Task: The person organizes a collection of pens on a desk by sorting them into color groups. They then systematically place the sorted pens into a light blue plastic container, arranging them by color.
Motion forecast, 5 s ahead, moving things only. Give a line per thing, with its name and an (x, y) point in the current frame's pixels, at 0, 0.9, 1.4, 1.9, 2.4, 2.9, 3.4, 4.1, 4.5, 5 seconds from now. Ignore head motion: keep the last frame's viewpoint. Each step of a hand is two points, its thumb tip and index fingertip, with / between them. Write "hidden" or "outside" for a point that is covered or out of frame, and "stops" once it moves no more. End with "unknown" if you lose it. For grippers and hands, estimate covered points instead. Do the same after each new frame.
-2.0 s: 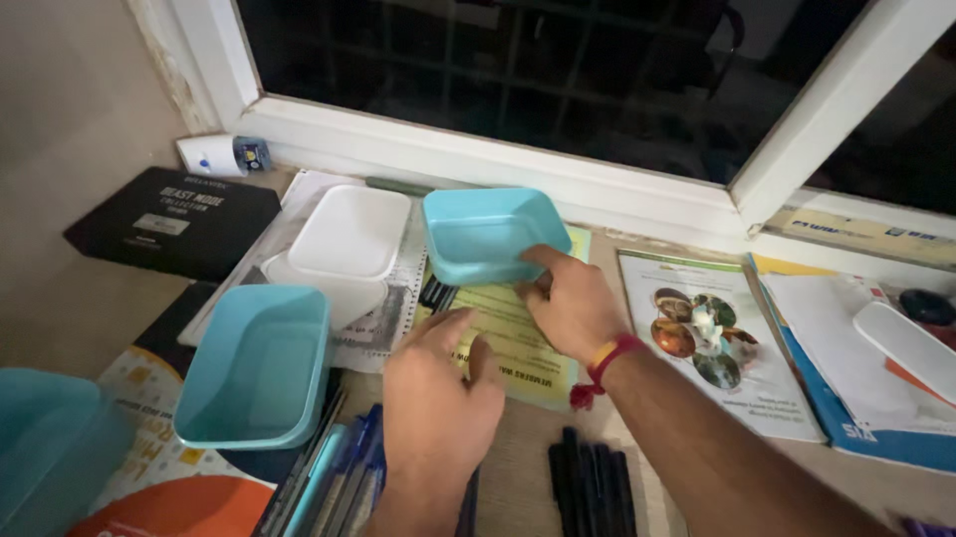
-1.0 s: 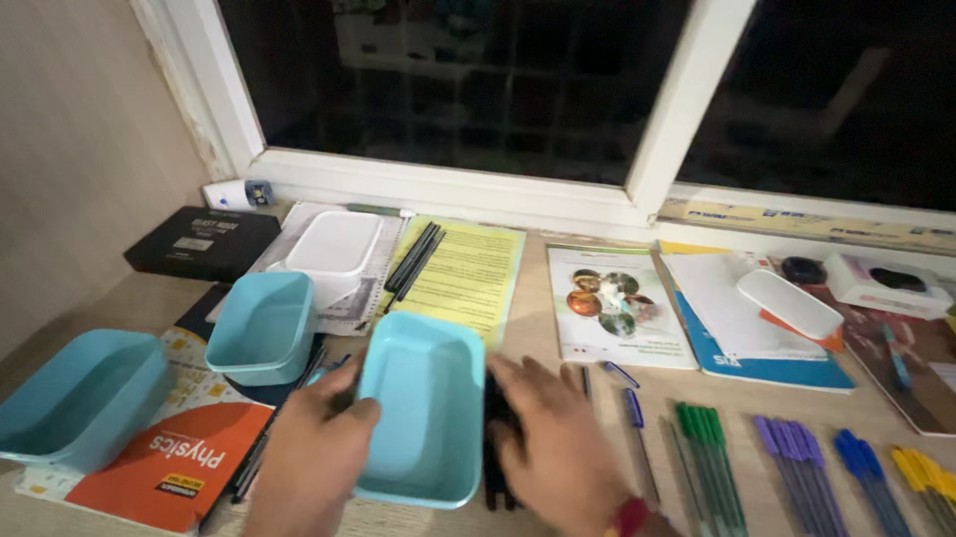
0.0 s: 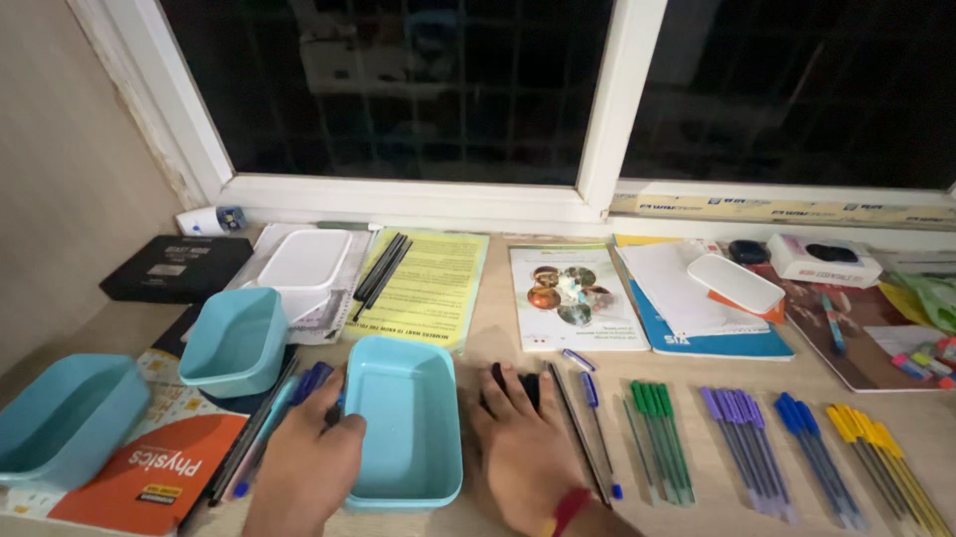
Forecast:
light blue plastic container: (403, 422) (520, 437) (517, 436) (518, 437) (520, 432) (530, 435) (547, 440) (557, 442) (553, 444) (546, 446)
black pen: (503, 410) (559, 428) (595, 440) (577, 389) (478, 430) (504, 445) stops
black pen: (627, 445) (627, 445) (627, 445) (627, 445) (627, 445) (627, 445) (627, 445) (626, 436) (603, 411) (529, 449)
clear pen with blue cap: (600, 434) (684, 423) (686, 429) (688, 434) stops
green capped pen: (653, 442) (708, 436) stops
left hand: (352, 420)/(333, 371) (476, 431)/(459, 375) (467, 429)/(468, 372) (460, 422)/(459, 374) (462, 425)/(470, 373) (469, 426)/(472, 373) (490, 430)/(483, 381) (501, 429)/(491, 368) (493, 423)/(500, 374) (492, 425)/(498, 377)
right hand: (476, 443)/(476, 400) (609, 450)/(603, 391) (597, 442)/(605, 436) (570, 391)/(571, 359) (467, 427)/(480, 383) (552, 412)/(542, 399) (639, 434)/(649, 414) (630, 424)/(625, 414) (596, 399)/(588, 370) (527, 439)/(531, 397)

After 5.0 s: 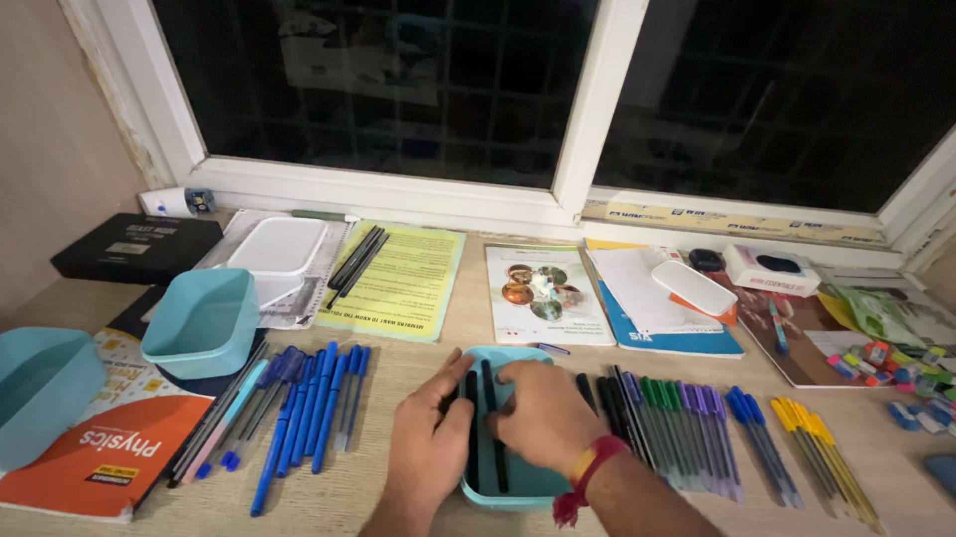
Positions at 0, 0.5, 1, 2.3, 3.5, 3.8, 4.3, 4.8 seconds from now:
black pen: (593, 418) (593, 418) hidden (520, 428) (507, 433) stops
right hand: (493, 419)/(498, 380) (483, 422)/(488, 415) (533, 388)/(535, 374) (516, 422)/(515, 402) (505, 429)/(501, 403) (607, 387)/(609, 383) (593, 414)/(595, 398) (590, 414)/(587, 388)

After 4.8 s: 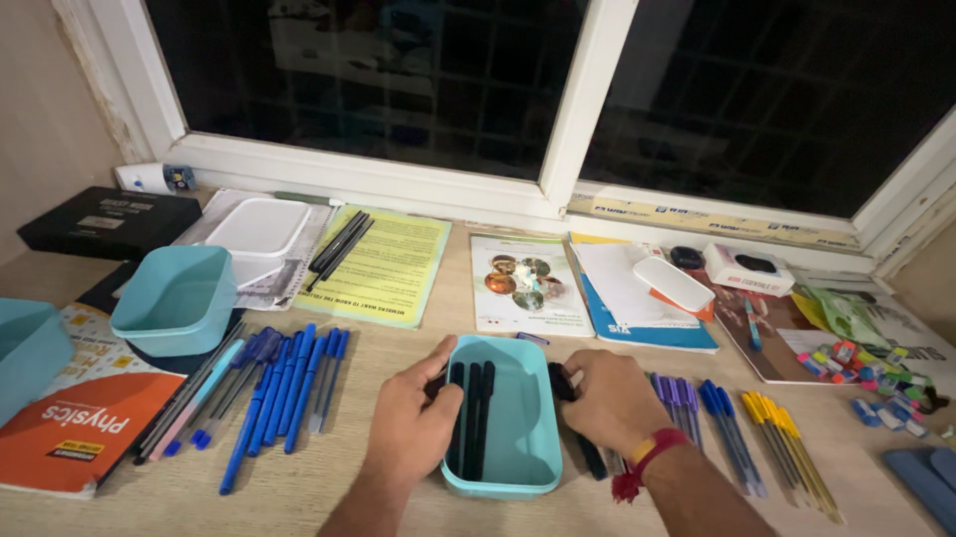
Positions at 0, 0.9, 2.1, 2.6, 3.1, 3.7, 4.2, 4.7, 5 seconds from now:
black pen: (580, 422) (494, 421) (481, 424) stops
black pen: hidden hidden (571, 403) (556, 396) (560, 384) (482, 418) (488, 416) stops
right hand: (569, 404)/(567, 379) (493, 410)/(490, 389) (566, 416)/(559, 372) (551, 398)/(559, 366) (549, 356)/(551, 329) (486, 401)/(496, 391) (484, 412)/(486, 374) (544, 359)/(540, 340) (585, 421)/(578, 381)

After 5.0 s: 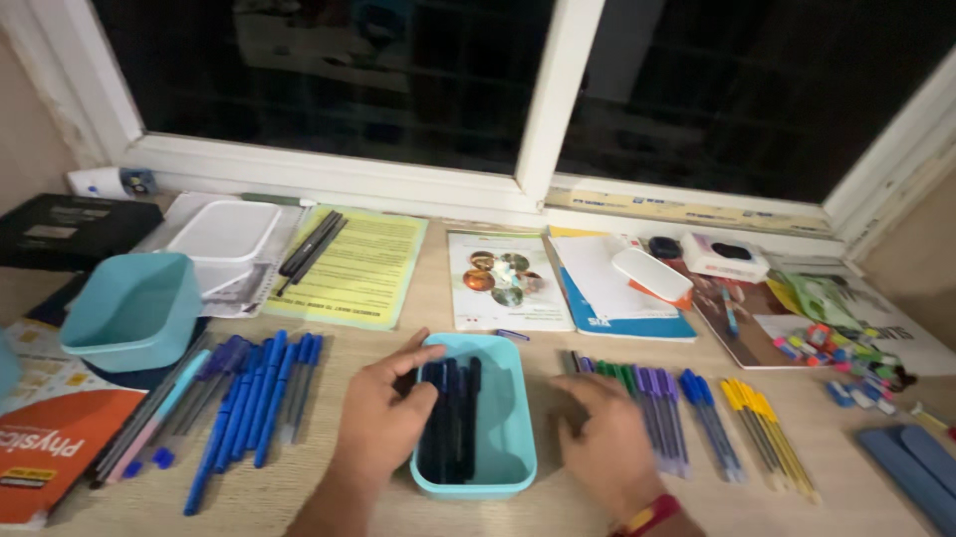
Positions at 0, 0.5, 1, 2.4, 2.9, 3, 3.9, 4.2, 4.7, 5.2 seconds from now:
light blue plastic container: (474, 415) (474, 422) (471, 420) (472, 420) (466, 419) (462, 422) (480, 431) stops
thin dark pen: (575, 400) (573, 400) (549, 420) (557, 405) (537, 389) (533, 387) (550, 459) (550, 459) (550, 459) hidden
clear pen with blue cap: (596, 402) (596, 402) (596, 402) (596, 402) (596, 402) (596, 402) (596, 402) (585, 411) (567, 393) (462, 419)
left hand: (427, 388)/(442, 352) (424, 395)/(441, 359) (422, 393)/(440, 358) (421, 397)/(438, 362) (415, 393)/(433, 354) (412, 395)/(429, 352) (436, 394)/(454, 365) (436, 397)/(452, 373) (432, 398)/(453, 372) (425, 386)/(443, 359)
right hand: (565, 420)/(557, 380) (569, 411)/(569, 396) (545, 405)/(548, 387) (554, 388)/(557, 378) (540, 402)/(538, 378) (535, 420)/(532, 384) (589, 433)/(583, 410) (581, 433)/(575, 406) (567, 411)/(564, 388) (463, 440)/(456, 416)

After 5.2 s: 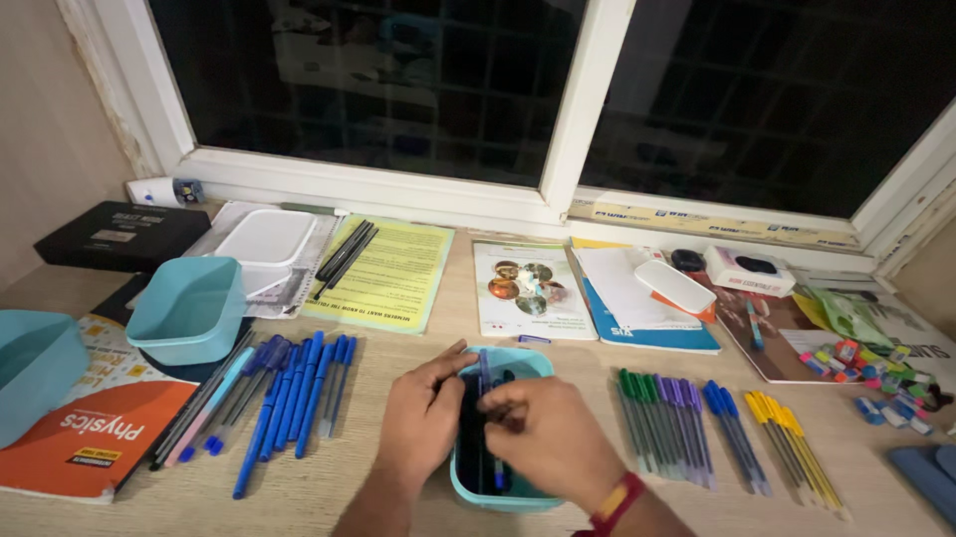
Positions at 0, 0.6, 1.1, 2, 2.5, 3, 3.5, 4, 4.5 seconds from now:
light blue plastic container: (505, 427) (504, 428) (528, 429) (536, 428) (537, 427) (541, 427) (538, 428) (538, 429) (531, 430)
clear pen with blue cap: (490, 415) (465, 423) (489, 426) stops
uncapped green pen: hidden hidden hidden hidden (616, 423) (607, 420) (609, 424) (558, 420) (500, 416)
green capped pen: (636, 421) (636, 421) (636, 413) (618, 412) stops
left hand: (454, 383)/(471, 357) (452, 381)/(468, 352) (474, 380)/(489, 357) (487, 379)/(494, 351) (490, 379)/(499, 354) (493, 385)/(505, 367) (487, 400)/(506, 363) (489, 396)/(500, 357) (486, 394)/(499, 360)
right hand: (491, 434)/(484, 411) (484, 420)/(477, 401) (648, 421)/(648, 405) (619, 437)/(618, 415) (622, 433)/(634, 430) (622, 431)/(626, 423) (617, 428)/(625, 423) (574, 388)/(583, 380) (499, 415)/(512, 391)

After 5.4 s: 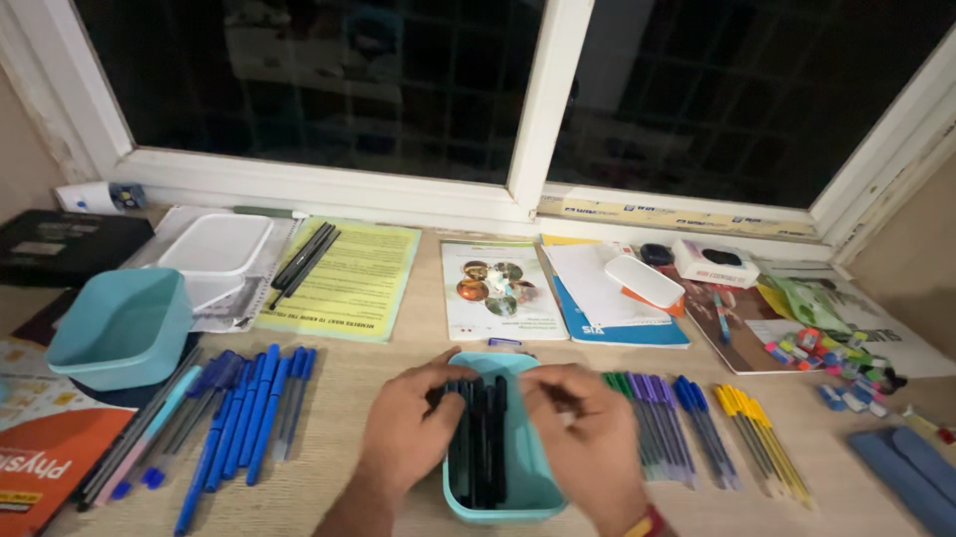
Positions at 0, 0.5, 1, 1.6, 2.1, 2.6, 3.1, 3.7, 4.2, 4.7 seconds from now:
green capped pen: (584, 415) (580, 412) (573, 399) (480, 433) (491, 440) stops
green capped pen: (629, 426) (629, 426) (629, 426) (629, 426) (629, 426) (629, 426) (602, 426) (563, 372) (499, 427) (497, 436)
left hand: (452, 399)/(468, 377) (459, 393)/(473, 376) (458, 397)/(470, 380) (457, 397)/(471, 378) (456, 398)/(471, 385) (472, 393)/(486, 378) (470, 393)/(484, 379) (467, 394)/(481, 359) (469, 393)/(483, 358) (469, 395)/(485, 373)
right hand: (529, 392)/(526, 380) (593, 414)/(580, 374) (569, 386)/(566, 375) (476, 418)/(477, 404) (507, 383)/(503, 371) (650, 420)/(640, 409) (605, 429)/(604, 409) (560, 388)/(552, 365) (490, 425)/(487, 401) (504, 416)/(493, 398)

